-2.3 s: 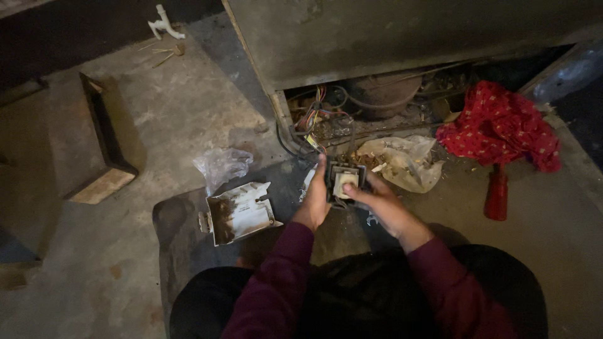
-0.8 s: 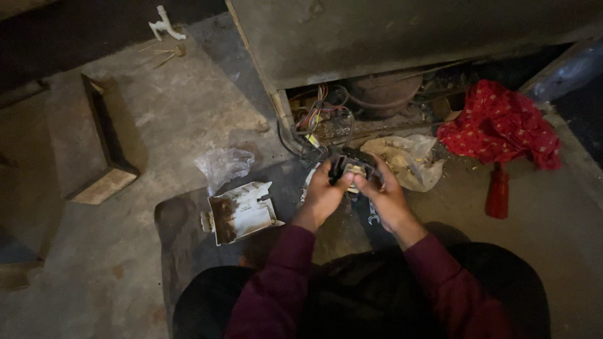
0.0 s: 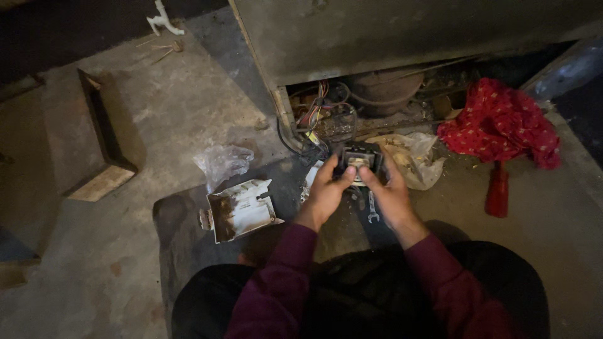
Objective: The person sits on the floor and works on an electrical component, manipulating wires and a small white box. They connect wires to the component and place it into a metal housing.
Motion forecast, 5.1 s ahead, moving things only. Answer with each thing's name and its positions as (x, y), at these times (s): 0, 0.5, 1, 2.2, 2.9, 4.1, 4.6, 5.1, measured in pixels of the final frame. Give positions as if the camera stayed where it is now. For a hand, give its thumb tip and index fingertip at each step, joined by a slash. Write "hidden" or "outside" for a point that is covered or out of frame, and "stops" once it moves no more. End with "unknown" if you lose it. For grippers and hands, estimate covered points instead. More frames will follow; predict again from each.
left hand: (355, 168)/(351, 150) (361, 167)/(349, 145) (331, 155)/(340, 151) (330, 155)/(341, 153) (329, 155)/(342, 154) (336, 159)/(344, 151) (335, 158)/(342, 150) (361, 175)/(355, 158)
right hand: (363, 169)/(374, 144) (370, 163)/(372, 146) (350, 183)/(366, 143) (349, 183)/(365, 155) (350, 182)/(366, 156) (352, 183)/(367, 157) (362, 172)/(382, 149) (362, 170)/(376, 146)

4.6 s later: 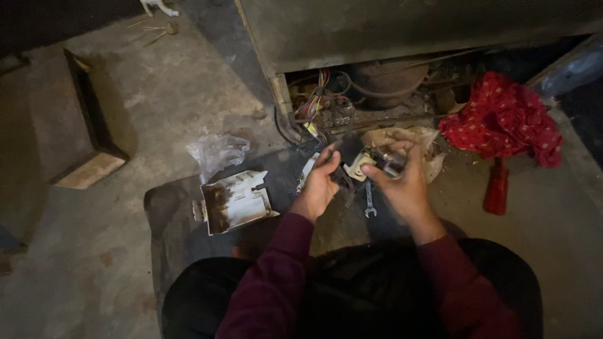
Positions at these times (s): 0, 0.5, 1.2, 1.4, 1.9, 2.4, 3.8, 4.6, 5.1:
black relay housing with white insert: (357, 160) (362, 160) (363, 156) (360, 155) (362, 153) (366, 151) (360, 152) (359, 154) (347, 151)
left hand: (336, 152)/(343, 143) (363, 170)/(356, 152) (359, 163)/(347, 152) (361, 163)/(348, 150) (358, 166)/(346, 129) (359, 170)/(353, 129) (354, 157)/(340, 137) (358, 160)/(346, 143) (347, 156)/(334, 145)
right hand: (365, 167)/(386, 143) (365, 165)/(379, 140) (366, 161)/(369, 145) (364, 163)/(372, 140) (362, 168)/(384, 130) (371, 170)/(391, 133) (367, 162)/(382, 137) (363, 165)/(373, 145) (362, 163)/(364, 149)

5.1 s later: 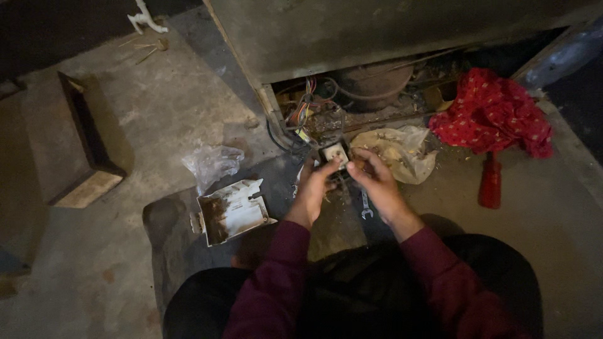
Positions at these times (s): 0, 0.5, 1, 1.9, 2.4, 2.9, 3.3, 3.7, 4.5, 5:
black relay housing with white insert: (336, 156) (326, 159) (332, 162) (339, 156) (347, 158) (334, 162) (340, 162) (354, 157) stops
dark grey power cable: (343, 124) (345, 153) (359, 150) (348, 124) hidden hidden hidden hidden hidden hidden
left hand: (335, 161)/(323, 151) (318, 153)/(326, 154) (322, 154)/(327, 159) (341, 166)/(321, 139) (350, 169)/(334, 141) (337, 163)/(323, 150) (321, 154)/(324, 150) (330, 159)/(330, 142) (339, 158)/(336, 142) (342, 163)/(333, 142)
right hand: (351, 167)/(353, 153) (338, 190)/(347, 185) (356, 168)/(359, 165) (362, 167)/(365, 144) (358, 169)/(361, 150) (337, 177)/(357, 142) (342, 183)/(354, 153) (377, 163)/(363, 152) (381, 156)/(357, 156) (377, 157)/(354, 160)

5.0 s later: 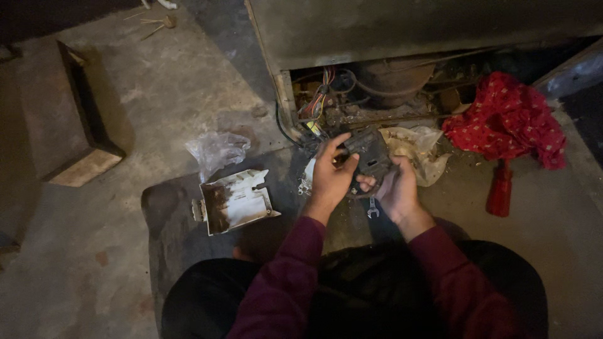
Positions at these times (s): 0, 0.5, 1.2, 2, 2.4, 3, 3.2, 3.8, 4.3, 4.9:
black relay housing with white insert: (367, 155) (367, 156) (371, 158) (366, 152) (359, 150) (356, 146) (377, 141) (356, 128) (332, 117) (325, 108)
dark grey power cable: hidden hidden hidden hidden hidden hidden hidden (360, 112) (349, 120) (345, 112)
bundle of colored wires with yellow tag: (318, 105) (318, 105) (318, 105) (318, 105) (318, 105) (318, 105) (318, 105) (299, 105) (293, 106) (291, 107)
left hand: (358, 158)/(350, 135) (353, 154)/(349, 135) (348, 153)/(348, 143) (345, 145)/(345, 130) (345, 147)/(340, 137) (343, 144)/(346, 142) (358, 149)/(353, 131) (331, 138)/(325, 134) (328, 134)/(317, 94) (322, 126)/(314, 90)
right hand: (393, 154)/(368, 156) (393, 156)/(369, 157) (385, 168)/(372, 157) (366, 173)/(387, 130) (370, 158)/(384, 140) (369, 159)/(372, 147) (397, 147)/(392, 145) (377, 137)/(376, 133) (338, 117)/(340, 122) (332, 104)/(333, 107)

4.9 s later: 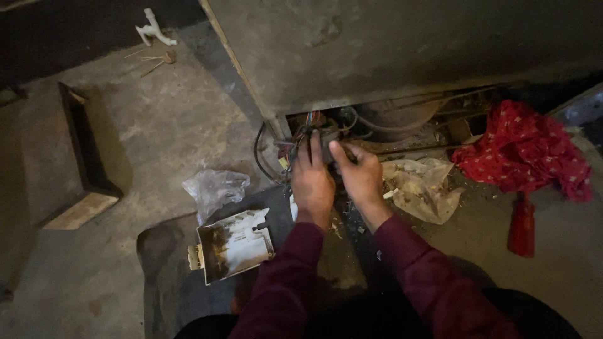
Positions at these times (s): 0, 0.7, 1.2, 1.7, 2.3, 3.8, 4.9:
dark grey power cable: (348, 153) (344, 154) (345, 157) (342, 160) (344, 158) (356, 144) (364, 141)
left hand: (324, 166)/(313, 131) (316, 162)/(309, 134) (317, 166)/(310, 142) (312, 160)/(307, 138) (322, 166)/(318, 148) (321, 149)/(318, 149) (331, 136)/(322, 125)
right hand: (333, 146)/(335, 146) (333, 157)/(336, 143) (335, 163)/(339, 144) (330, 166)/(336, 143) (341, 167)/(342, 150) (354, 149)/(358, 139) (360, 148)/(365, 143)

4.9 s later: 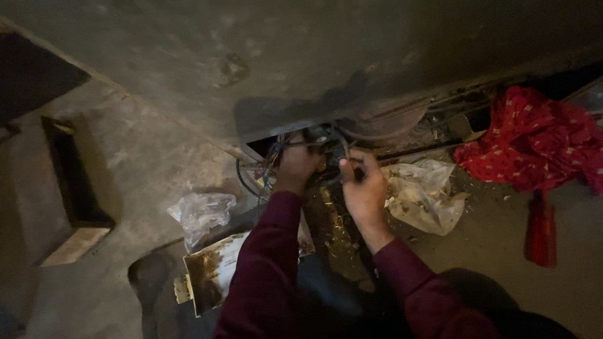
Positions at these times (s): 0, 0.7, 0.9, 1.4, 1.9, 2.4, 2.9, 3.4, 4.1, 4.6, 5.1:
dark grey power cable: (347, 153) (345, 152) (346, 153) (344, 149) (343, 158) (352, 163) (345, 151) (346, 149) (344, 146) (340, 139) (343, 154)
left hand: (317, 145)/(307, 132) (316, 150)/(307, 132) (318, 143)/(308, 132) (319, 143)/(312, 132) (325, 137)/(319, 132) (330, 137)/(323, 129) (329, 139)/(326, 128) (334, 149)/(332, 143) (326, 154)/(321, 140) (324, 146)/(323, 140) (328, 152)/(326, 142)
right hand: (342, 162)/(349, 155) (342, 165)/(352, 157) (343, 163)/(351, 156) (342, 164)/(350, 156) (340, 167)/(347, 157) (345, 174)/(347, 172) (341, 160)/(341, 160) (346, 162)/(345, 162) (346, 158)/(349, 152) (336, 146)/(339, 142) (340, 162)/(336, 159)

